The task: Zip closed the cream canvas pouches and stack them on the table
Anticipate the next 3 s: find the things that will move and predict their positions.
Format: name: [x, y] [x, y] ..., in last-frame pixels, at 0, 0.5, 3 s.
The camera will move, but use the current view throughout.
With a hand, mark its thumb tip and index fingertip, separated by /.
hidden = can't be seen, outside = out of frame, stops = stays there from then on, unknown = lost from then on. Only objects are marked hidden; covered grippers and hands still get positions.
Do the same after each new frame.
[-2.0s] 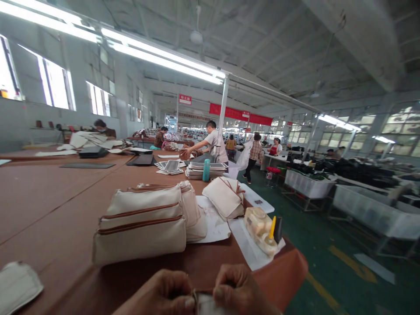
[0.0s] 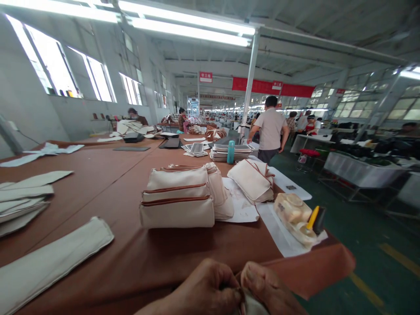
cream canvas pouch with brown trim: [253, 306] outside [256, 173]
left hand: [239, 301]/outside [235, 297]/[235, 311] [200, 207]/[201, 199]
right hand: [247, 276]/[249, 295] [241, 293]/[242, 293] [253, 188]/[254, 188]

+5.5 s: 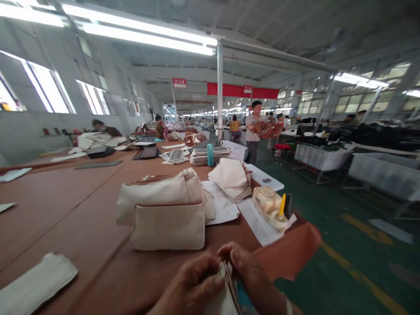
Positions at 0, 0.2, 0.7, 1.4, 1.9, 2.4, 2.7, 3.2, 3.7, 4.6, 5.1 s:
cream canvas pouch with brown trim: [222, 296] [221, 311] outside outside outside outside outside outside outside outside outside
right hand: [231, 259]/[221, 262] [226, 276]/[228, 280] [230, 305]/[225, 284] [228, 296]/[235, 300] [230, 284]/[229, 296] [218, 284]/[230, 294] [221, 288]/[228, 296] [225, 288]/[228, 294] [229, 299]/[224, 309] [225, 303]/outside [226, 309]/outside

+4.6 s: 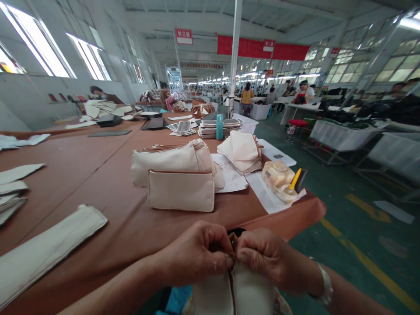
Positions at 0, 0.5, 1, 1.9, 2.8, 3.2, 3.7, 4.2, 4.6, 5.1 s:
cream canvas pouch with brown trim: [232, 290] [236, 295] [238, 293] [223, 294] [225, 287] [226, 283] [218, 286] [223, 291] [218, 288] [225, 291]
left hand: [229, 267]/[230, 266] [245, 262]/[226, 274] [239, 256]/[221, 266] [220, 290]/[203, 281] [235, 262]/[229, 265] [228, 269]/[230, 268] [233, 263]/[237, 269] [228, 274]/[238, 284] [231, 270]/[232, 279] [223, 269]/[233, 282]
right hand: [239, 256]/[249, 270] [240, 260]/[253, 274] [243, 268]/[249, 276] [250, 271]/[244, 254] [235, 251]/[239, 262] [241, 241]/[238, 251] [247, 255]/[238, 256] [248, 259]/[242, 268] [255, 226]/[253, 233] [241, 258]/[236, 265]

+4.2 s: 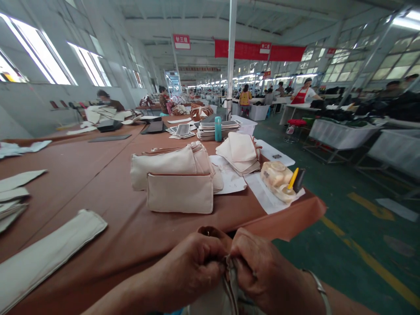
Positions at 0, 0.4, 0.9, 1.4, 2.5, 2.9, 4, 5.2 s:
cream canvas pouch with brown trim: [218, 290] [213, 288] [219, 292] [212, 298] [222, 290] [224, 290] [230, 297] hidden
left hand: [222, 274]/[232, 284] [225, 270]/[227, 279] [218, 269]/[228, 282] [214, 283]/[212, 290] [214, 262]/[211, 267] [209, 257]/[213, 273] [230, 271]/[220, 280] [187, 183]/[189, 175]
right hand: [243, 259]/[237, 267] [249, 226]/[247, 233] [236, 258]/[231, 265] [232, 267]/[233, 279] [214, 258]/[220, 254] [223, 259]/[223, 261] [233, 268]/[245, 278] unknown

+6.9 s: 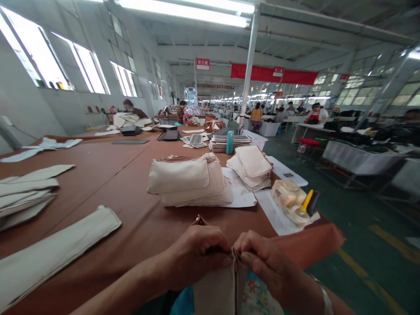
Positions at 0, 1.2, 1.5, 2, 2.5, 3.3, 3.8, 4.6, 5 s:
cream canvas pouch with brown trim: [220, 284] [239, 285] [242, 296] [237, 298] [242, 292] [245, 295] [246, 299] stops
left hand: [234, 264]/[229, 264] [230, 259]/[229, 264] [231, 266]/[229, 270] [226, 259]/[228, 266] [233, 260]/[232, 266] [241, 267]/[240, 277] [250, 275]/[241, 278] [236, 274]/[238, 286] [250, 266]/[242, 284]
right hand: [244, 258]/[243, 266] [241, 250]/[243, 265] [236, 266]/[235, 275] [238, 276]/[236, 285] [244, 266]/[250, 272] [246, 264]/[250, 273] [246, 263]/[251, 271] [245, 269]/[247, 272] [255, 267]/[251, 290]

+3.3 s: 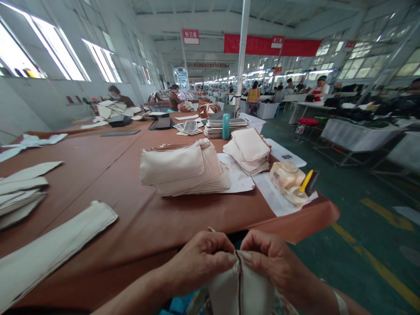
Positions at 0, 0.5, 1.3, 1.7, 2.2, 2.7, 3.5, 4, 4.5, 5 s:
cream canvas pouch with brown trim: [240, 287] [242, 291] [242, 296] [241, 300] [248, 300] [244, 304] [241, 305] [253, 284] [222, 301] [227, 301]
left hand: [236, 259]/[235, 267] [246, 267]/[236, 268] [231, 265]/[234, 276] [245, 260]/[237, 277] [247, 276]/[243, 278] [249, 271]/[242, 279] [255, 271]/[234, 279] [219, 280]/[195, 271] [227, 281]/[213, 282] [245, 292]/[239, 281]
right hand: [241, 256]/[246, 262] [242, 254]/[247, 260] [241, 259]/[242, 262] [250, 264]/[246, 287] [258, 260]/[262, 278] [258, 264]/[244, 260] [253, 273]/[260, 279] [276, 240]/[282, 253] [244, 285]/[252, 271] [252, 265]/[244, 258]

